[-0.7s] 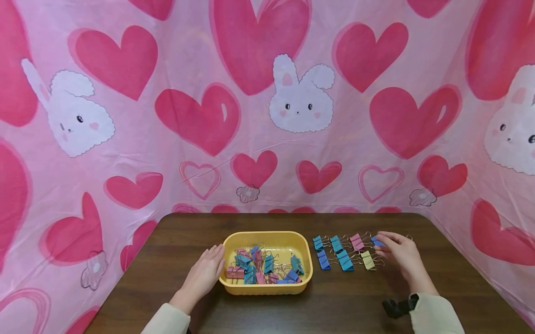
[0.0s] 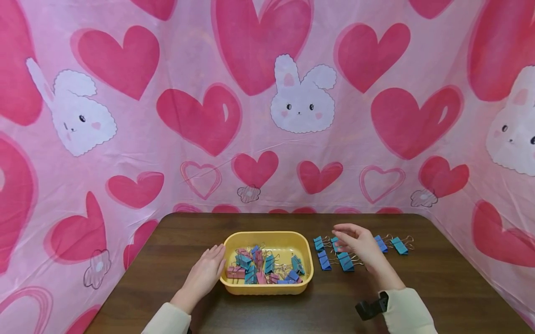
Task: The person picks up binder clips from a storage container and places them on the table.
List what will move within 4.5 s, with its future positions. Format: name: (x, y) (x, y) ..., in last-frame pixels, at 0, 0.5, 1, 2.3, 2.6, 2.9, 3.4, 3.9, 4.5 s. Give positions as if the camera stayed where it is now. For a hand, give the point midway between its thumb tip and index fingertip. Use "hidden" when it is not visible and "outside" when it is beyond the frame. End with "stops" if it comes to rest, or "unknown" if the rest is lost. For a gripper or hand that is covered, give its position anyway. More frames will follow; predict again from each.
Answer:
teal binder clip: (269, 265) (269, 265) (269, 265) (270, 260) (272, 254) (276, 248) (290, 237) (311, 228) (342, 222)
right hand: (337, 232) (304, 244) (282, 252) (277, 255) (281, 248) (285, 242) (301, 231) (324, 222) (358, 216)

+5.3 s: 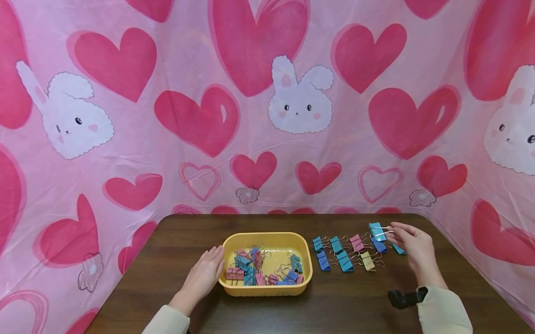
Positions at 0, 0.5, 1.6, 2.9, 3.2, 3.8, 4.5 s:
teal binder clip: (377, 232) (390, 245) (388, 260) stops
right hand: (396, 227) (406, 239) (402, 255) (369, 216) (353, 214) (311, 225) (271, 252)

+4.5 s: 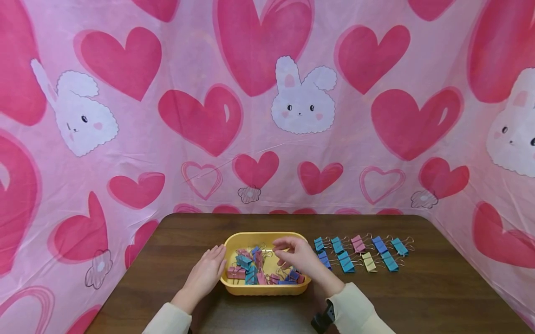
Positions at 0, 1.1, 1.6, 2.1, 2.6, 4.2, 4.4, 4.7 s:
pink binder clip: (262, 278) (262, 278) (265, 278) (271, 267) (282, 253) (357, 226) (368, 228) (388, 234)
right hand: (273, 252) (261, 278) (270, 273) (276, 259) (289, 245) (372, 219) (384, 221) (406, 229)

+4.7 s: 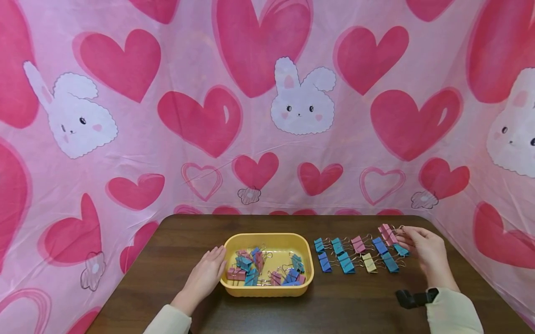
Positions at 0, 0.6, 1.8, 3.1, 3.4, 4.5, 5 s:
pink binder clip: (388, 235) (409, 249) (413, 264) hidden hidden (415, 264) (415, 264)
right hand: (407, 229) (429, 245) (435, 266) (385, 215) (369, 214) (297, 237) (283, 249)

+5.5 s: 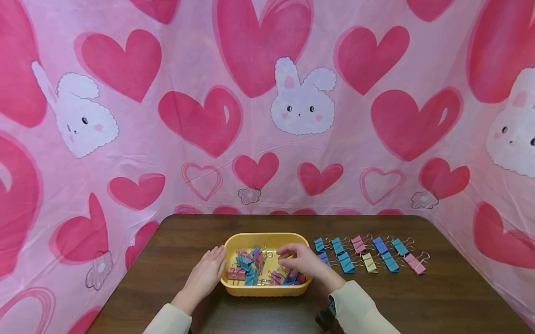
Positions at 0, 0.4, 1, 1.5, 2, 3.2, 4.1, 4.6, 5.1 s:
blue binder clip: (293, 275) (289, 277) (284, 269) (287, 256) (293, 254) (328, 273) (332, 284) stops
right hand: (277, 262) (277, 271) (283, 263) (293, 250) (301, 248) (340, 264) (343, 277) (345, 277) (344, 261)

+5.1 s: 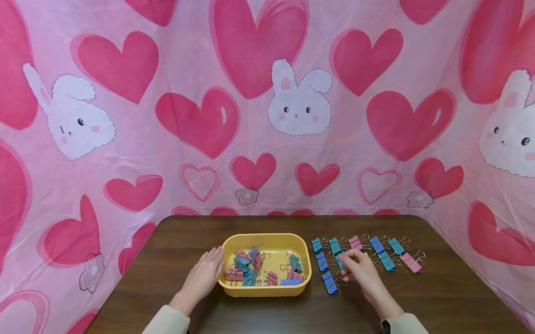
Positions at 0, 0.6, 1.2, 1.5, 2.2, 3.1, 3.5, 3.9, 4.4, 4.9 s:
pink binder clip: (272, 278) (272, 278) (272, 278) (272, 278) (273, 278) (275, 266) (281, 260) (293, 255) (313, 258) (332, 259)
right hand: (342, 260) (304, 246) (270, 263) (264, 271) (264, 280) (272, 260) (280, 254) (293, 249) (317, 251) (340, 253)

